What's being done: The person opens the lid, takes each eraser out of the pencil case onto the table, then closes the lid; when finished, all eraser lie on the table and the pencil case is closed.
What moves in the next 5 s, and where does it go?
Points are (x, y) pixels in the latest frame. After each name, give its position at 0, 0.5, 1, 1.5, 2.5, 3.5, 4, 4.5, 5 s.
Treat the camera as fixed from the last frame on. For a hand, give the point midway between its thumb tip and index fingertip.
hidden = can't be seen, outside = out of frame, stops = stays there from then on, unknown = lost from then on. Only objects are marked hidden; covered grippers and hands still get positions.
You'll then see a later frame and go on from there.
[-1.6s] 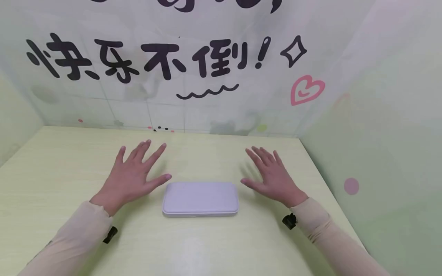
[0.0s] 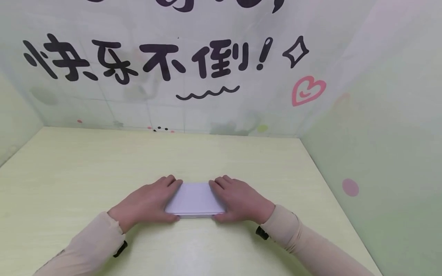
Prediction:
lavender pencil case with hinged lid: (195, 199) (195, 198) (194, 200) (194, 200) (200, 197) (200, 189) (200, 184) stops
left hand: (179, 202) (177, 202) (176, 203) (176, 203) (176, 199) (173, 199) (171, 193) stops
right hand: (213, 201) (212, 201) (211, 202) (211, 203) (223, 200) (228, 175) (231, 161) (233, 161) (232, 164)

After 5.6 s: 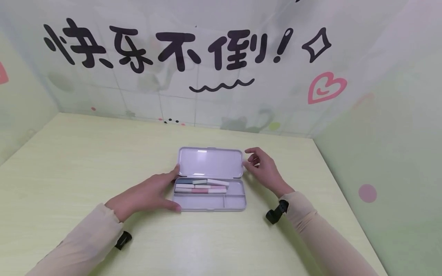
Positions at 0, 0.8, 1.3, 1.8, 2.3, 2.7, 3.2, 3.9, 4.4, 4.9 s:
long white eraser: (218, 182) (218, 182) (219, 181) (219, 181) (220, 181) (225, 181) (244, 162) (257, 152) stops
right hand: (245, 159) (220, 185) (215, 186) (217, 186) (220, 184) (227, 181) (246, 164) (260, 153) stops

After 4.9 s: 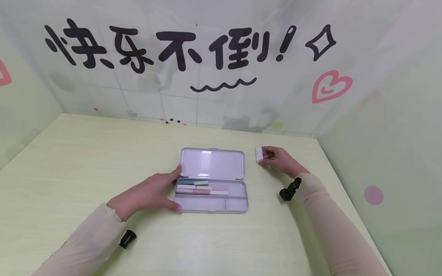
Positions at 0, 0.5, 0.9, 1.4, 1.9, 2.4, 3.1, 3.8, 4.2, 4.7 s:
right hand: (261, 156) (262, 156) (267, 155) (238, 176) (219, 191) stops

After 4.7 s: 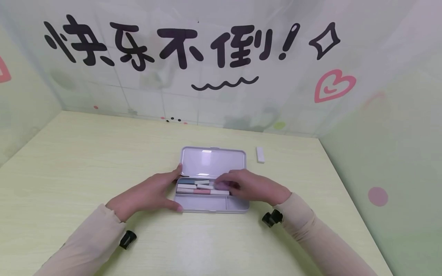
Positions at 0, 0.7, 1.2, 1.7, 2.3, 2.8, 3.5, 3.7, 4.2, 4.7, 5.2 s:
small pink eraser: (222, 186) (235, 175) (254, 162) (274, 155) (276, 157) stops
right hand: (220, 190) (237, 176) (256, 162) (276, 156) (279, 158) (281, 159) (284, 157) (273, 160) (232, 189) (219, 195) (218, 194)

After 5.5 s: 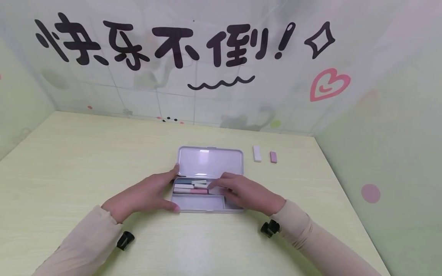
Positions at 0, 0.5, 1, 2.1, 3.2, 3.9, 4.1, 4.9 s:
short white eraser: (216, 191) (219, 187) (226, 179) (281, 159) (287, 159) stops
right hand: (214, 193) (219, 189) (227, 181) (285, 160) (290, 159) (291, 160) (291, 160) (257, 163)

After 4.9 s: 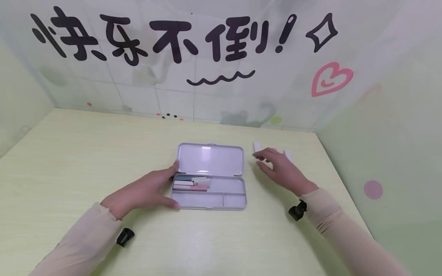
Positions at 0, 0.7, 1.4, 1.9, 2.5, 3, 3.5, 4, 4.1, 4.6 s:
white eraser with small print: (202, 182) (202, 182) (202, 184) (201, 184) (211, 183) (231, 171) (266, 157) (291, 153) (295, 154) (302, 157)
right hand: (258, 160) (213, 183) (203, 187) (203, 187) (210, 186) (233, 172) (269, 157) (295, 153) (299, 154) (305, 157)

